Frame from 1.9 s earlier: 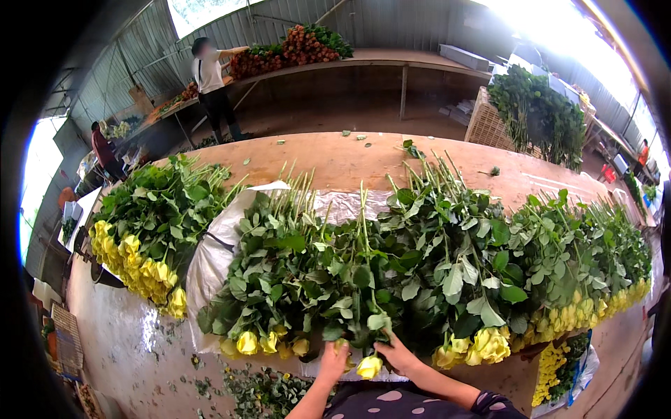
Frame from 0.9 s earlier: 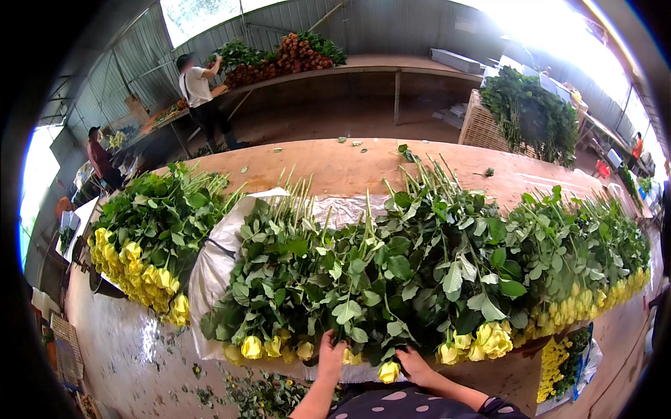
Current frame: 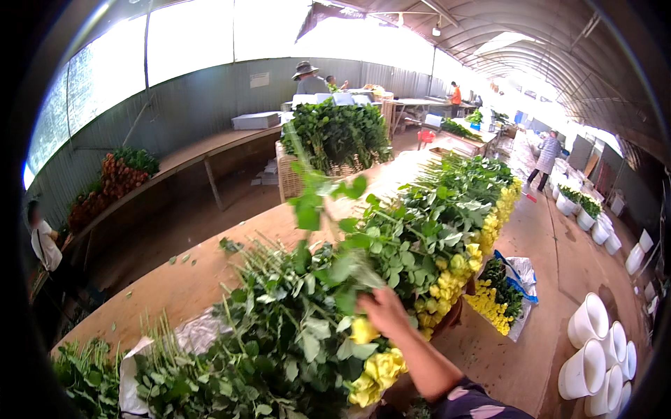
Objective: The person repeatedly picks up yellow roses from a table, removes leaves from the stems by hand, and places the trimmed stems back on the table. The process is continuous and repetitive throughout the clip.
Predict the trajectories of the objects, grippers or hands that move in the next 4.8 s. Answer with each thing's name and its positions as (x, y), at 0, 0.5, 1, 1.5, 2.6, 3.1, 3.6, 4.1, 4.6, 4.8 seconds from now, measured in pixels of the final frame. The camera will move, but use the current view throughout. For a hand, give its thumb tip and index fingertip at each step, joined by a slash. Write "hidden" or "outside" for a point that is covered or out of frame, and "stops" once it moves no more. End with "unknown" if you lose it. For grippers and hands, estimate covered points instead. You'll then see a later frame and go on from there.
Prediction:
yellow rose with leafy stem: (333, 236) (488, 160) hidden hidden hidden hidden hidden hidden hidden hidden
yellow rose with leafy stem: (259, 387) (265, 381) (271, 376) (278, 360) (417, 215) hidden hidden hidden hidden hidden
yellow rose with leafy stem: (245, 398) (248, 397) (253, 397) (231, 402) (403, 238) hidden hidden hidden hidden hidden
small bunch of yellow roses: hidden hidden hidden hidden hidden (218, 398) (243, 401) (252, 398) (257, 396) (249, 396)
left hand: outside/(290, 418) (303, 393)/(295, 394) outside outside (450, 240)/(445, 250) outside outside outside outside outside
right hand: (360, 298)/(359, 278) (508, 186)/(510, 171) (448, 274)/(433, 272) (319, 402)/(310, 385) (437, 212)/(426, 207) (433, 237)/(425, 232) outside/(274, 416) (278, 417)/(281, 415) outside/(296, 404) outside/(287, 409)

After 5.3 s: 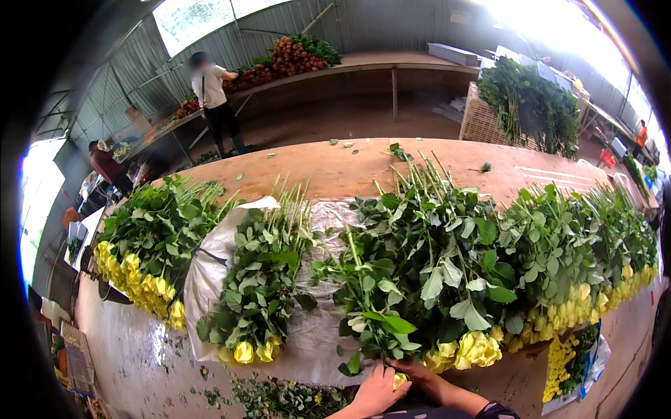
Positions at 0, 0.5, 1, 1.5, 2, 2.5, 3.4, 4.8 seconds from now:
small bunch of yellow roses: (372, 309) (483, 225) (565, 252) hidden hidden hidden hidden hidden
large bunch of yellow roses: (262, 278) (262, 278) (269, 266) (278, 280) (289, 274) (298, 281) (295, 282) (287, 280)
left hand: (412, 385)/(393, 371) (435, 379)/(434, 340) (254, 306)/(234, 297) (330, 350)/(325, 330) (288, 346)/(290, 329) (255, 332)/(260, 323) (303, 336)/(279, 314) (323, 343)/(316, 326)
right hand: (390, 361)/(384, 355) (487, 320)/(488, 302) (587, 287)/(585, 276) (459, 321)/(454, 300) (317, 329)/(328, 313) (368, 338)/(381, 320) (359, 336)/(361, 315) (362, 329)/(361, 320)

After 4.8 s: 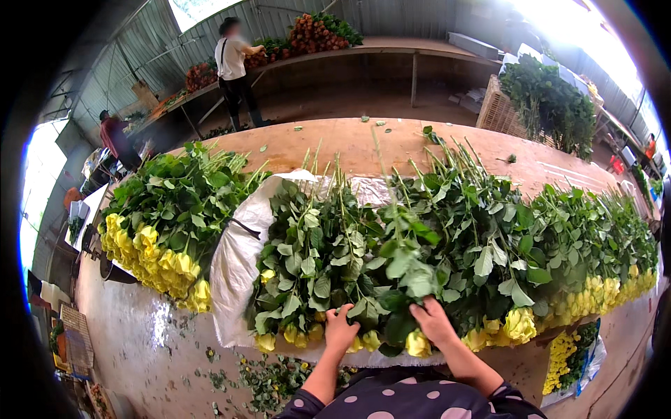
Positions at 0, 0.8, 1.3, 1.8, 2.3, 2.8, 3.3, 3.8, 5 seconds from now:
yellow rose with leafy stem: (404, 257) (384, 273) (412, 258) (387, 278) (593, 216) hidden hidden hidden hidden
yellow rose with leafy stem: (341, 267) (333, 268) (303, 272) (359, 276) (377, 279) (395, 281) (396, 277) (417, 257) hidden
left hand: (359, 325)/(350, 307) (333, 330)/(326, 316) (287, 335)/(304, 322) (363, 355)/(356, 337) (356, 339)/(350, 330) (389, 350)/(375, 336) (417, 361)/(406, 335) (295, 323)/(285, 304) (364, 358)/(353, 344)
right hand: (408, 308)/(406, 299) (386, 323)/(382, 317) (416, 312)/(417, 293) (380, 328)/(379, 314) (585, 277)/(596, 256) (631, 239)/(637, 217) (407, 323)/(408, 312) (439, 325)/(431, 298) (371, 335)/(366, 331)

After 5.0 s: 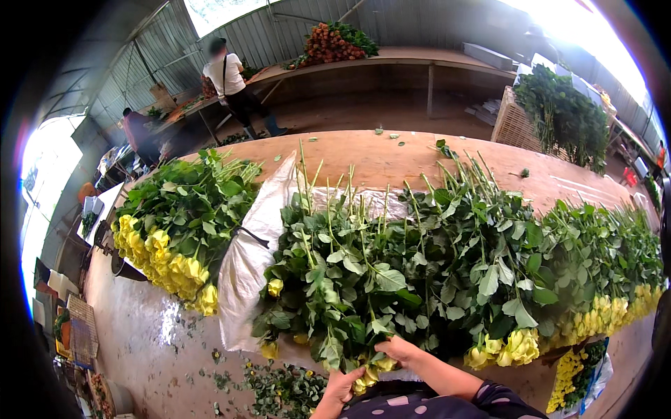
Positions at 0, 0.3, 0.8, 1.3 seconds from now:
small bunch of yellow roses: (341, 293) (357, 295) (361, 298) (381, 293)
left hand: (365, 370)/(356, 356) (375, 368)/(360, 353) (377, 365)/(365, 351) (366, 345)/(372, 351)
right hand: (374, 348)/(369, 344) (382, 351)/(382, 341) (379, 349)/(383, 350) (387, 358)/(385, 353)

